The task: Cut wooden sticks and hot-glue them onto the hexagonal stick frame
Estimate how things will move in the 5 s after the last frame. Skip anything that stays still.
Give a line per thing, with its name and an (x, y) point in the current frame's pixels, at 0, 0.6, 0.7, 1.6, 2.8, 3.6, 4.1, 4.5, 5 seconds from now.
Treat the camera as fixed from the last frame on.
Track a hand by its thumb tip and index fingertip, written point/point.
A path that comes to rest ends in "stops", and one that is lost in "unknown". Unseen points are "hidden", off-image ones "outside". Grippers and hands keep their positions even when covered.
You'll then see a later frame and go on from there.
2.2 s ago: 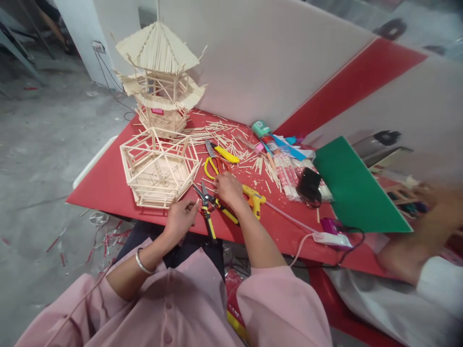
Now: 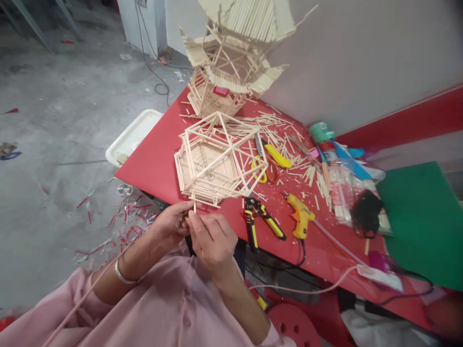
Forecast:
short wooden stick: (195, 208) (194, 206) (194, 206) (193, 206) (242, 231) (257, 233) (259, 222) (270, 212) (274, 205)
black and yellow snips: (255, 211) (255, 211) (255, 211) (255, 211) (255, 211) (255, 211) (261, 208) (316, 230) (292, 231)
left hand: (194, 202)/(187, 212) (194, 201)/(187, 211) (194, 202)/(186, 212) (192, 203)/(189, 209) (237, 237)/(237, 239) (268, 228)/(259, 228) (269, 224)/(258, 223) (278, 219)/(263, 218) (281, 211)/(269, 213)
right hand: (192, 223)/(188, 212) (189, 221)/(186, 210) (189, 221)/(186, 211) (189, 220)/(186, 210) (258, 230)/(268, 214) (257, 230)/(275, 210) (265, 232)/(270, 213) (305, 253)/(279, 233) (289, 257)/(276, 229)

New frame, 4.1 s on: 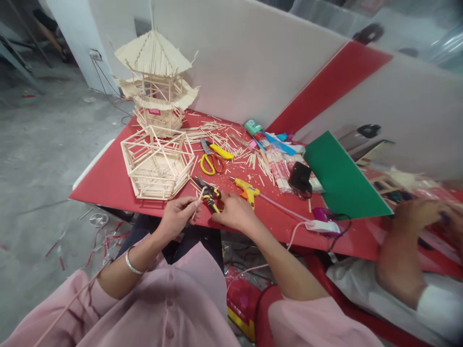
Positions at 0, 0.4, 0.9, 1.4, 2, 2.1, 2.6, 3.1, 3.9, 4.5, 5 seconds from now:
short wooden stick: (198, 202) (203, 191) (208, 186) (213, 184) (220, 186) (220, 187) (218, 190) (210, 188) (205, 188) (208, 191) (186, 207)
black and yellow snips: (210, 195) (241, 196) (228, 203) (228, 197) (231, 198) (231, 199) (232, 202) (232, 204) (238, 204) (243, 205) (211, 191)
left hand: (202, 200)/(201, 204) (206, 194)/(203, 199) (210, 189)/(208, 195) (212, 187)/(210, 195) (217, 190)/(215, 200) (218, 190)/(215, 200) (220, 193)/(215, 200) (214, 187)/(212, 191) (214, 189)/(209, 178) (213, 194)/(208, 185) (190, 207)/(189, 211)
right hand: (216, 214)/(221, 198) (238, 217)/(222, 209) (231, 225)/(220, 207) (232, 212)/(231, 187) (235, 213)/(233, 193) (235, 213)/(233, 194) (238, 217)/(233, 196) (240, 222)/(229, 208) (247, 225)/(238, 219) (249, 228)/(233, 222) (208, 200)/(215, 187)

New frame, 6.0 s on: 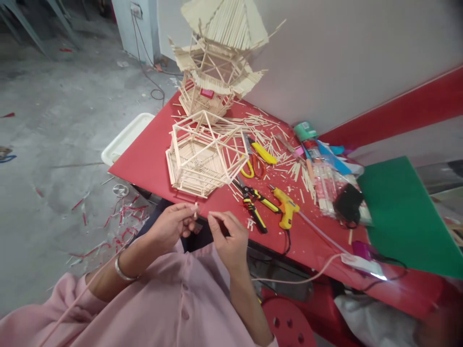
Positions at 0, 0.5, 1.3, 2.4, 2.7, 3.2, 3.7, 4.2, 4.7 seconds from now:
short wooden stick: (196, 209) (185, 197) (184, 194) (200, 210) (226, 220) (242, 218) (241, 214) (234, 226) (228, 230)
scissors with yellow and red handles: (251, 161) (251, 161) (251, 161) (251, 161) (251, 161) (249, 157) (288, 225) (239, 244) (234, 248)
left hand: (199, 207)/(196, 215) (183, 194)/(182, 196) (184, 192)/(180, 191) (205, 210)/(199, 218) (233, 218)/(225, 223) (247, 217)/(236, 213) (245, 211)/(235, 212) (244, 234)/(235, 229) (237, 236)/(227, 236)
right hand: (211, 219)/(208, 214) (206, 213)/(201, 213) (202, 209)/(198, 208) (255, 214)/(255, 205) (261, 205)/(264, 193) (249, 164)/(252, 155) (272, 213)/(287, 193) (235, 247)/(243, 225) (234, 252)/(237, 230)

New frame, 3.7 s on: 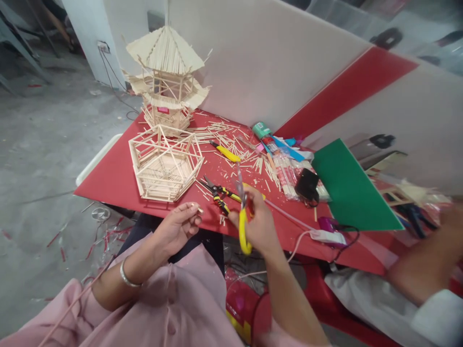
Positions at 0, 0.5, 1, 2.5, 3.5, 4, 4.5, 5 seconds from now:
short wooden stick: (199, 209) (190, 221) (186, 225) hidden hidden (189, 233) (180, 226) (176, 227)
scissors with yellow and red handles: (244, 212) (207, 240) (203, 245) (207, 262) (203, 263) (215, 260) (203, 258) (193, 252)
left hand: (200, 206)/(196, 209) (198, 226)/(192, 224) (194, 229)/(187, 232) (194, 236)/(198, 239) (191, 239)/(192, 241) (190, 236)/(190, 234) (181, 223)/(178, 227) (181, 227)/(177, 230)
right hand: (229, 204)/(239, 185) (204, 243)/(208, 221) (204, 248)/(204, 226) (198, 262)/(203, 238) (194, 265)/(200, 244) (204, 259)/(207, 241) (195, 257)/(203, 238) (191, 252)/(198, 233)

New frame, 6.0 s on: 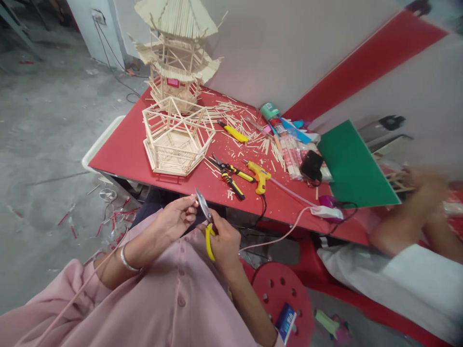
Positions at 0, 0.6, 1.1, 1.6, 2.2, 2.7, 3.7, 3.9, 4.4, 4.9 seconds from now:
short wooden stick: (195, 200) (168, 183) (165, 176) (166, 175) (165, 174) (163, 174) (188, 183) (200, 185) (205, 193) (205, 194)
scissors with yellow and red handles: (208, 222) (222, 162) (218, 158) (218, 158) (218, 158) (218, 158) (236, 157) (236, 206) (216, 215) (214, 218)
left hand: (196, 200)/(192, 201) (171, 180)/(169, 184) (167, 176)/(163, 177) (166, 175)/(161, 174) (165, 174)/(161, 174) (164, 174)/(160, 173) (191, 182)/(187, 187) (202, 184)/(197, 190) (213, 194)/(203, 202) (211, 196)/(202, 207)
right hand: (205, 222)/(210, 210) (223, 162)/(229, 164) (202, 178)/(203, 174) (191, 183)/(190, 183) (189, 180)/(188, 179) (190, 180)/(188, 179) (231, 169)/(239, 155) (220, 204)/(233, 186) (211, 217)/(217, 198) (211, 220)/(214, 203)

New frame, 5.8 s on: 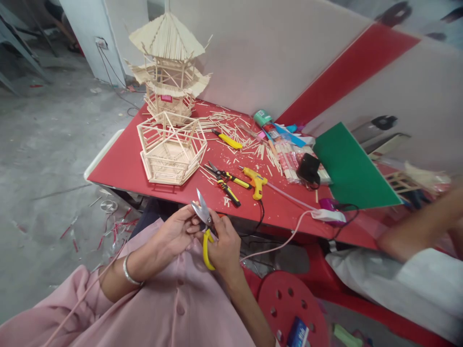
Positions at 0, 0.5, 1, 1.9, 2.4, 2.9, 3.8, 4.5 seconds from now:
short wooden stick: (194, 205) (192, 207) (191, 208) (185, 204) (180, 203) (181, 206) (194, 209) (186, 204)
scissors with yellow and red handles: (207, 227) (207, 227) (206, 230) (204, 231) (200, 232) (200, 236) (209, 238) (230, 207)
right hand: (208, 230)/(209, 209) (207, 230)/(210, 212) (209, 232)/(207, 216) (197, 232)/(204, 213) (191, 235)/(197, 215) (195, 236)/(199, 219) (200, 239)/(205, 225) (220, 211)/(231, 201)

